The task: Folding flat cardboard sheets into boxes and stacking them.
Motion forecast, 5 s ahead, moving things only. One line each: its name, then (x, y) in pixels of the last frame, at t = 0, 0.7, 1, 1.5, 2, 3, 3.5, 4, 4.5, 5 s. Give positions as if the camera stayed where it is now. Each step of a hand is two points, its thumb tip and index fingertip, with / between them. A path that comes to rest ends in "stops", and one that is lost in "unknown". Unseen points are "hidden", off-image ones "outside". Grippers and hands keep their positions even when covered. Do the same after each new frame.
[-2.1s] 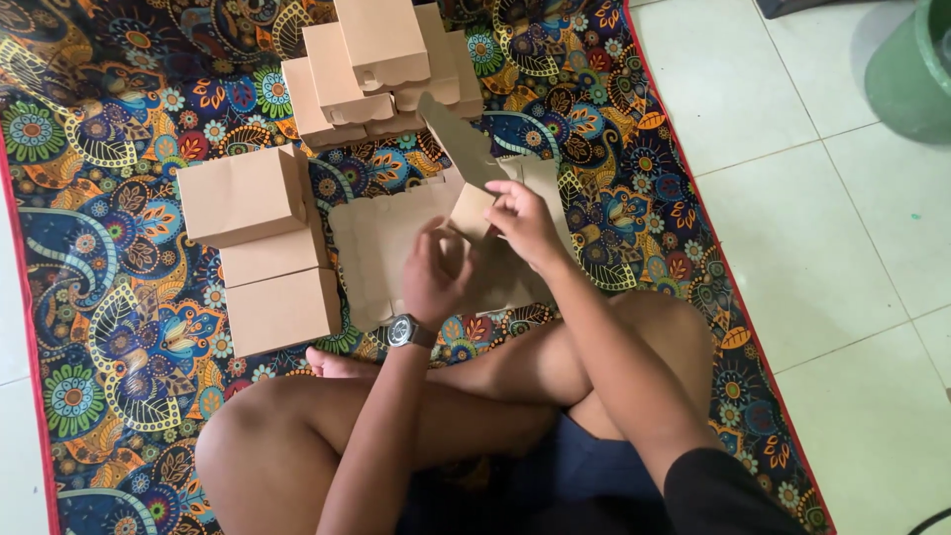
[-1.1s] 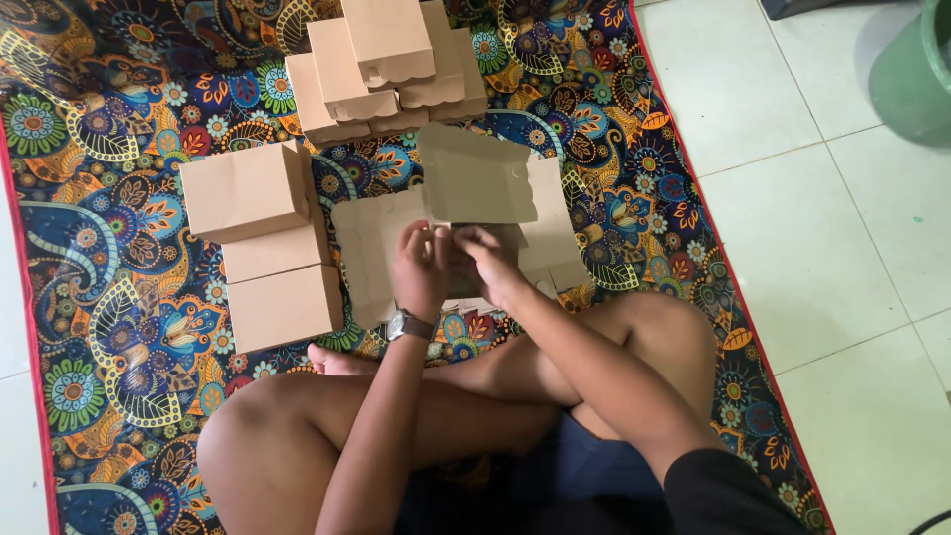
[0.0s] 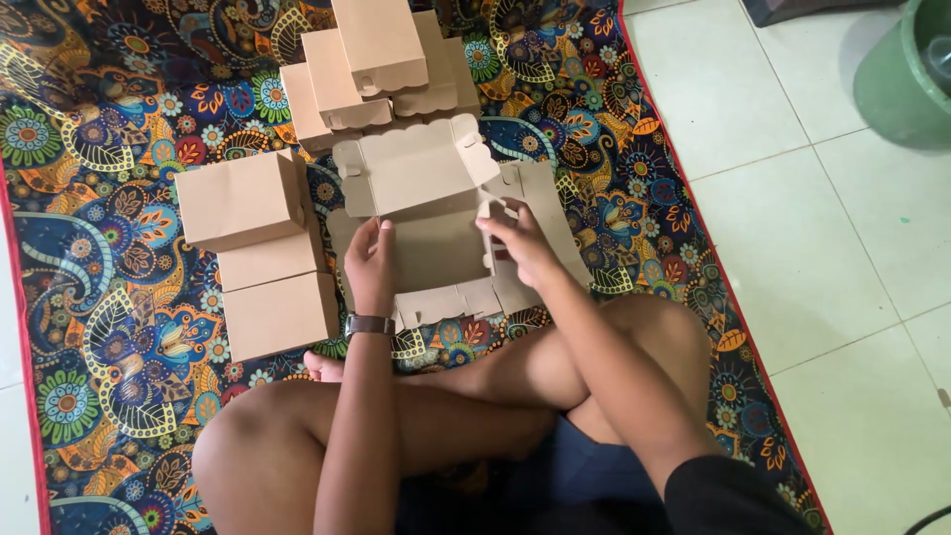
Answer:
brown cardboard box with scalloped lid: (426, 213) (409, 239) (406, 238) (413, 244) (415, 243) (444, 240) (460, 255) stops
left hand: (388, 226)/(381, 221) (422, 236)/(416, 216) (433, 252)/(437, 231) (450, 257)/(452, 243) (457, 256)/(456, 240) (395, 220)/(395, 225) (449, 240)/(451, 221) (437, 225)/(432, 227) (447, 228)/(443, 230) (448, 230)/(446, 232)
right hand: (474, 218)/(497, 202) (443, 284)/(455, 246) (460, 251)/(462, 256) (463, 249)/(471, 261) (454, 244)/(466, 241) (479, 211)/(503, 193) (472, 222)/(476, 234) (470, 227)/(476, 235) (452, 236)/(452, 241) (456, 237)/(454, 239)

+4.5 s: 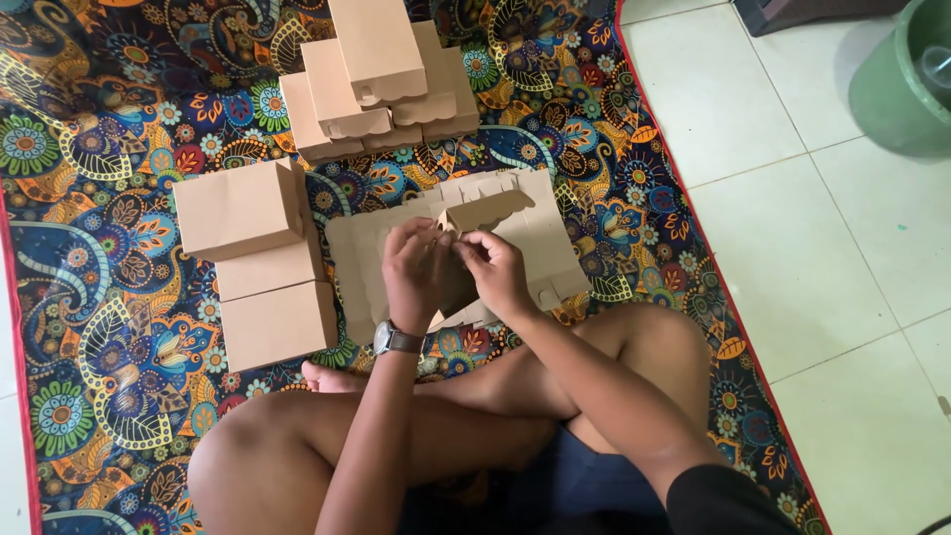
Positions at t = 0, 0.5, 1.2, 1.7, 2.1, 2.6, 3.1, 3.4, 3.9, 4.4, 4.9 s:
brown cardboard box with scalloped lid: (459, 259) (459, 258) (466, 259) (447, 263) (442, 261) (427, 260) (415, 245) (418, 244) (420, 243) stops
left hand: (448, 236)/(444, 237) (449, 238)/(447, 240) (466, 251)/(446, 235) (394, 250)/(389, 228) (395, 234)/(359, 232) (440, 239)/(422, 242) (444, 242)/(413, 213) (443, 242)/(422, 224) (451, 244)/(428, 218) (445, 246)/(420, 212) (452, 256)/(413, 211)
right hand: (453, 244)/(453, 248) (457, 244)/(455, 247) (457, 249)/(463, 234) (498, 218)/(531, 194) (488, 223)/(487, 225) (470, 241)/(475, 252) (469, 236)/(470, 239) (460, 242)/(463, 243) (464, 235)/(474, 248) (463, 241)/(461, 244) (457, 240)/(478, 217)

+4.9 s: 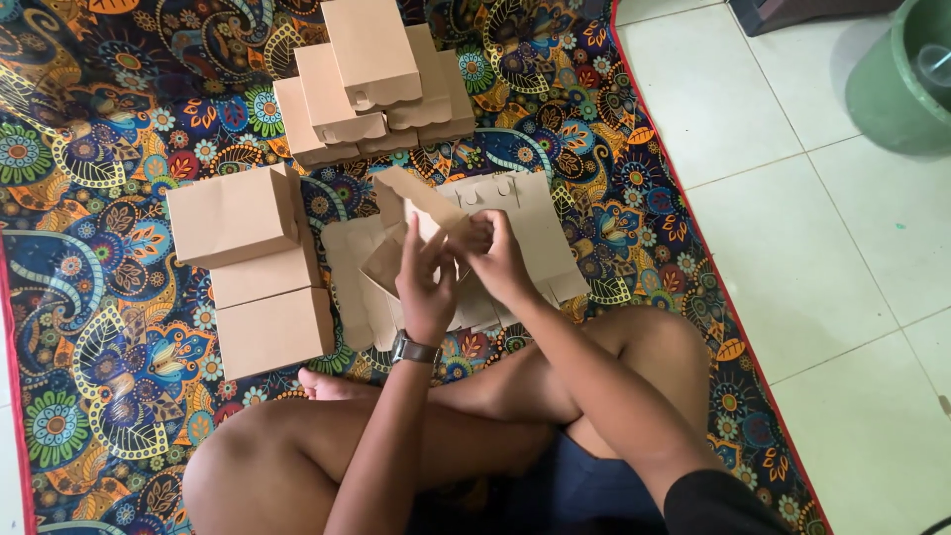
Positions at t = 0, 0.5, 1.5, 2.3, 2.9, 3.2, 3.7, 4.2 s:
brown cardboard box with scalloped lid: (419, 242) (431, 239) (437, 243) (446, 267) (447, 269) (445, 270) (447, 269) (444, 262)
left hand: (446, 260)/(406, 216) (454, 272)/(430, 250) (397, 248)/(347, 199) (397, 282)/(412, 270) (413, 300)/(422, 254) (406, 302)/(420, 259) (415, 303)/(424, 253) (422, 294)/(432, 256)
right hand: (450, 244)/(472, 221) (458, 247)/(478, 206) (490, 225)/(474, 185) (495, 268)/(482, 263) (489, 289)/(467, 282) (480, 295)/(461, 290) (473, 309)/(454, 297) (475, 294)/(459, 282)

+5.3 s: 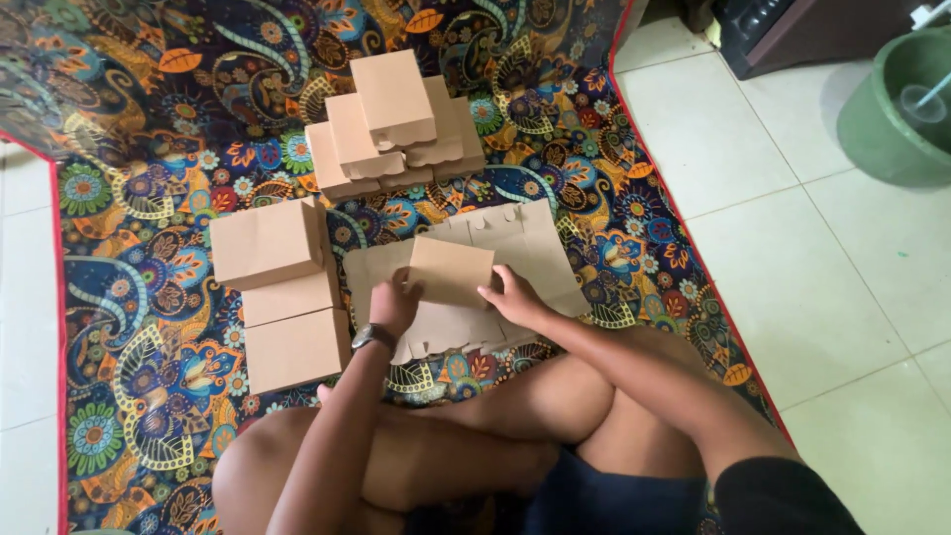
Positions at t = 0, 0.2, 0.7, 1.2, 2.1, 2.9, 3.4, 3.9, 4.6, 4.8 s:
brown cardboard box with scalloped lid: (450, 272) (415, 272) (277, 324) (270, 312) (274, 319) stops
flat die-cut cardboard sheet: (462, 282) (462, 282) (462, 282) (462, 282) (462, 282) (460, 288) (501, 243) (458, 282) (441, 280) (439, 279)
left hand: (424, 286)/(412, 274) (387, 296)/(369, 286) (267, 331)/(231, 336) (289, 309)/(242, 283) (303, 311)/(274, 279) (313, 308)/(289, 270) (421, 334)/(389, 338) (422, 320)/(409, 315) (443, 323)/(436, 311) (460, 340)/(451, 318)
right hand: (473, 292)/(491, 269) (452, 299)/(463, 263) (313, 333)/(331, 299) (322, 320)/(338, 292) (506, 356)/(496, 329) (528, 341)/(529, 331) (571, 223)/(564, 226) (470, 324)/(462, 313) (486, 328)/(473, 297) (492, 344)/(478, 329)

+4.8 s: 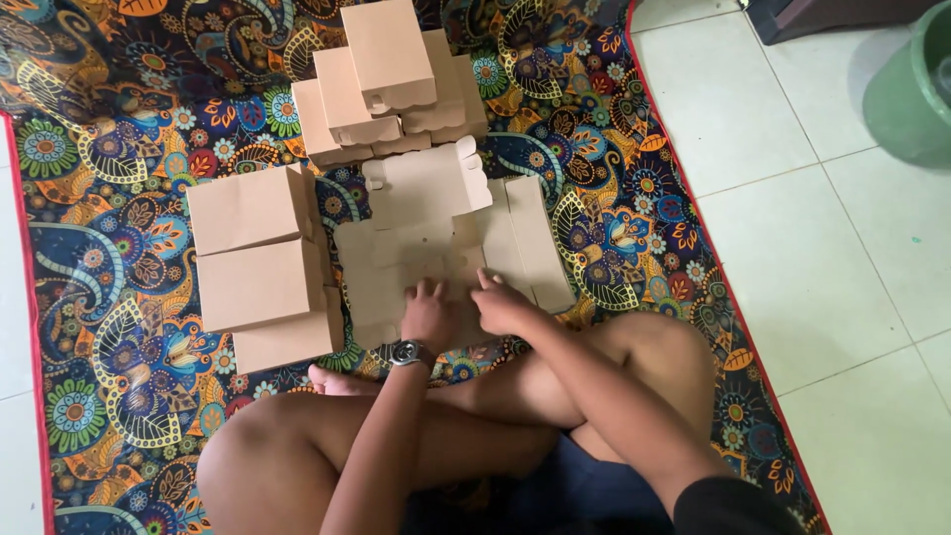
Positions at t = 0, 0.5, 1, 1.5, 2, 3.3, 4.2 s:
flat die-cut cardboard sheet: (434, 244) (439, 244) (439, 243) (445, 245) (451, 242) (447, 254) (450, 278)
left hand: (455, 307)/(446, 284) (479, 320)/(468, 285) (480, 316)/(466, 282) (477, 320)/(471, 296) (435, 271)/(446, 264) (440, 359)/(428, 350) (410, 294)/(392, 299)
right hand: (488, 313)/(474, 296) (508, 284)/(480, 263) (504, 301)/(491, 293) (494, 331)/(488, 325) (468, 319)/(465, 300) (454, 332)/(452, 307) (520, 276)/(519, 268)

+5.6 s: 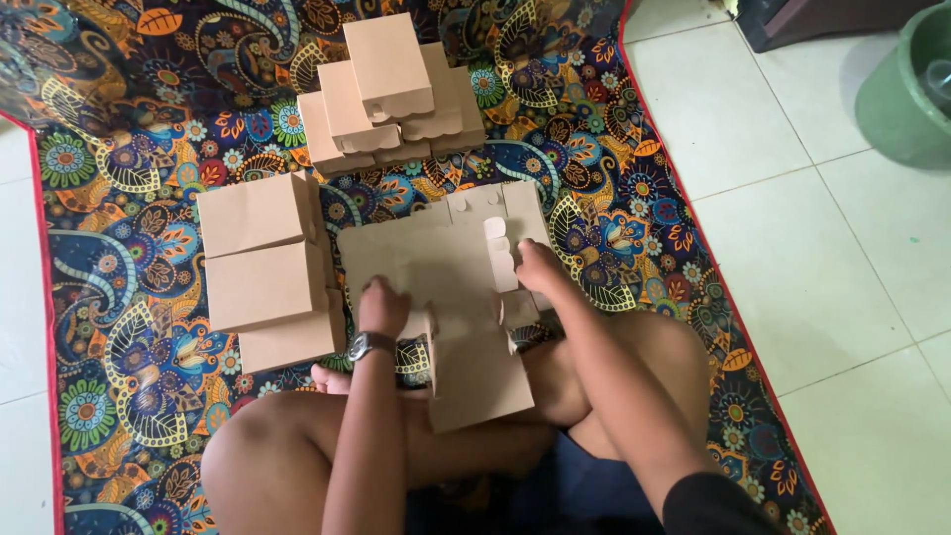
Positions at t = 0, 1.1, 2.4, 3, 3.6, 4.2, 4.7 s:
flat die-cut cardboard sheet: (462, 317) (460, 325) (452, 261) (444, 257) (440, 255) (438, 253) (447, 257)
left hand: (408, 297)/(389, 289) (421, 302)/(387, 274) (402, 253)/(373, 211) (436, 342)/(428, 326) (428, 303)/(434, 289) (428, 314)/(421, 274) (446, 329)/(435, 285)
right hand: (524, 264)/(523, 254) (485, 287)/(484, 265) (508, 224)/(516, 197) (493, 338)/(478, 325) (489, 292)/(473, 279) (476, 297)/(466, 256) (482, 322)/(462, 278)

